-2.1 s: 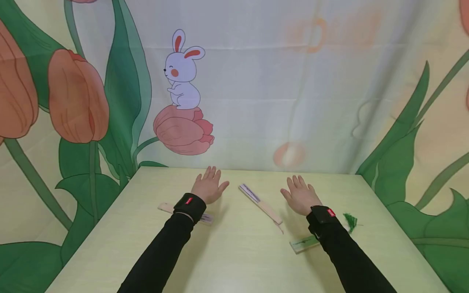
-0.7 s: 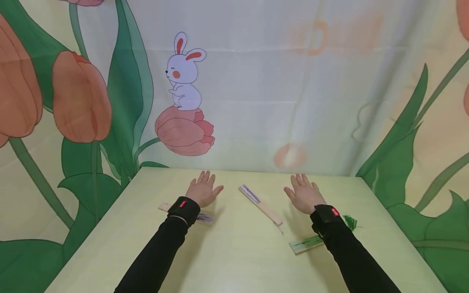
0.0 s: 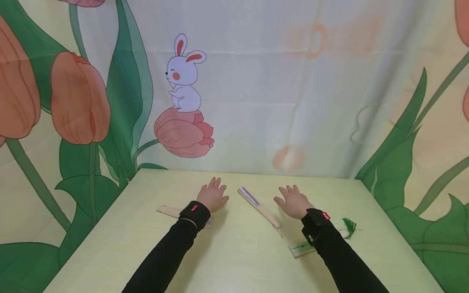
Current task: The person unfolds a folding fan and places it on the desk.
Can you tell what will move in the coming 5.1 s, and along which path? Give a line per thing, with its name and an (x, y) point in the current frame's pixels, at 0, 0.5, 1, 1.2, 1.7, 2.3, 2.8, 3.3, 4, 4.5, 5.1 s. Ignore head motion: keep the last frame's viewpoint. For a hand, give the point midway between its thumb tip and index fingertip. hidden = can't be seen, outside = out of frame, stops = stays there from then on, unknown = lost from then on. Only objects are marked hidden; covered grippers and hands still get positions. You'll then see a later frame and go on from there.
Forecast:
white folding fan with red blossoms: (259, 208) (259, 208) (260, 209) (261, 209) (258, 209) (255, 206) (258, 190) (258, 184) (250, 183) stops
left hand: (226, 190) (242, 196) (257, 205) (259, 207) (259, 208) (258, 205) (250, 180) (254, 182) (251, 185) (249, 186) (245, 184)
right hand: (275, 192) (264, 203) (267, 213) (267, 216) (263, 218) (258, 211) (261, 206) (258, 197) (249, 191) stops

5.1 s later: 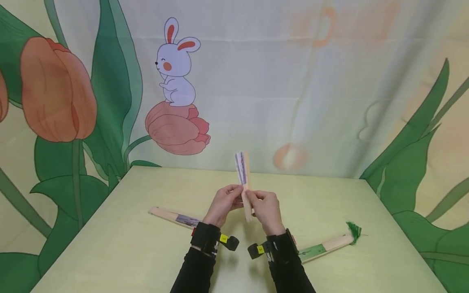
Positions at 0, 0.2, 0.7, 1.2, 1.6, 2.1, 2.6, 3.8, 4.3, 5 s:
white folding fan with red blossoms: (245, 184) (246, 184) (245, 179) (248, 178) (250, 178) (251, 176) (252, 176) (254, 175) (255, 173) (256, 171)
right hand: (245, 191) (246, 191) (248, 191) (253, 191) (257, 190) (260, 190) (262, 189) (266, 189) (270, 189) (273, 187)

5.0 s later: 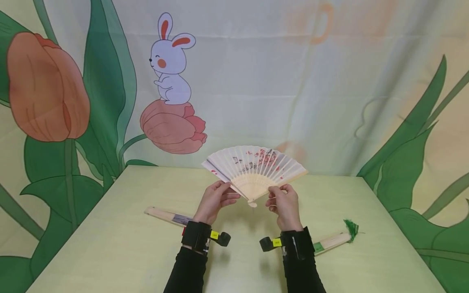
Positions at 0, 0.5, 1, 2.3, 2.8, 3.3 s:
white folding fan with red blossoms: (254, 170) (255, 169) (256, 168) (268, 172) (291, 176) (310, 181)
left hand: (232, 182) (231, 181) (231, 179) (235, 183) (245, 186) (269, 197)
right hand: (271, 186) (274, 184) (277, 182) (291, 185) (316, 185) (333, 187)

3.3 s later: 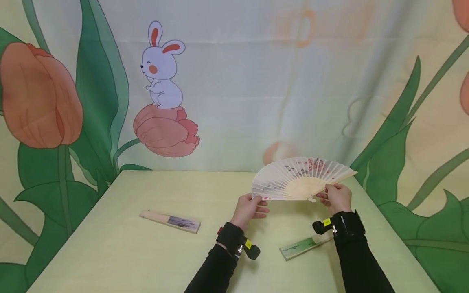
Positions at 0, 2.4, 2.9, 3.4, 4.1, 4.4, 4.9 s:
white folding fan with red blossoms: (300, 179) (318, 199) stops
green folding fan with green tassel: (311, 243) (311, 243) (312, 244) (313, 246) (299, 241) (276, 231) (254, 213)
left hand: (262, 196) (296, 232) unknown
right hand: (322, 184) (348, 189) (326, 215) (323, 243) (306, 243) (289, 241) (258, 225)

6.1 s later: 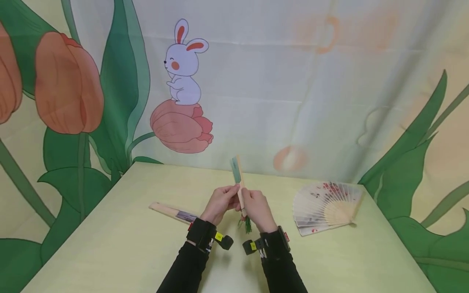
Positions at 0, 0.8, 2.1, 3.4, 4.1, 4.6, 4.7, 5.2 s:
green folding fan with green tassel: (240, 186) (241, 182) (239, 179) (244, 176) (247, 173) (247, 173) (247, 173) (250, 172)
right hand: (240, 193) (242, 195) (245, 194) (253, 189) (258, 188) (261, 188) (262, 188) (268, 187)

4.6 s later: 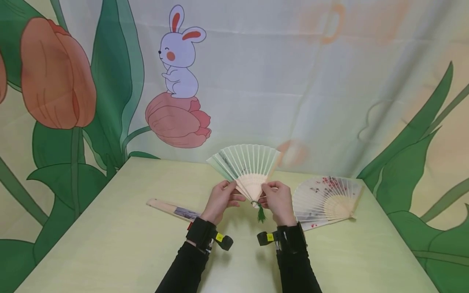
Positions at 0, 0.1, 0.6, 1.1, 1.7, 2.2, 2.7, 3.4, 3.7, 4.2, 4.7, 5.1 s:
green folding fan with green tassel: (246, 169) (246, 169) (250, 168) (253, 169) (254, 169) (259, 173) (259, 181) (260, 193) (259, 197) stops
left hand: (237, 182) (237, 182) (239, 184) (243, 186) (243, 185) (249, 188) (254, 197) (263, 211) (264, 217) (258, 218) (260, 221) (261, 215)
right hand: (261, 184) (262, 185) (268, 183) (273, 183) (276, 184) (281, 186) (282, 187) (283, 194) (283, 197) (282, 197) (284, 195) (286, 187)

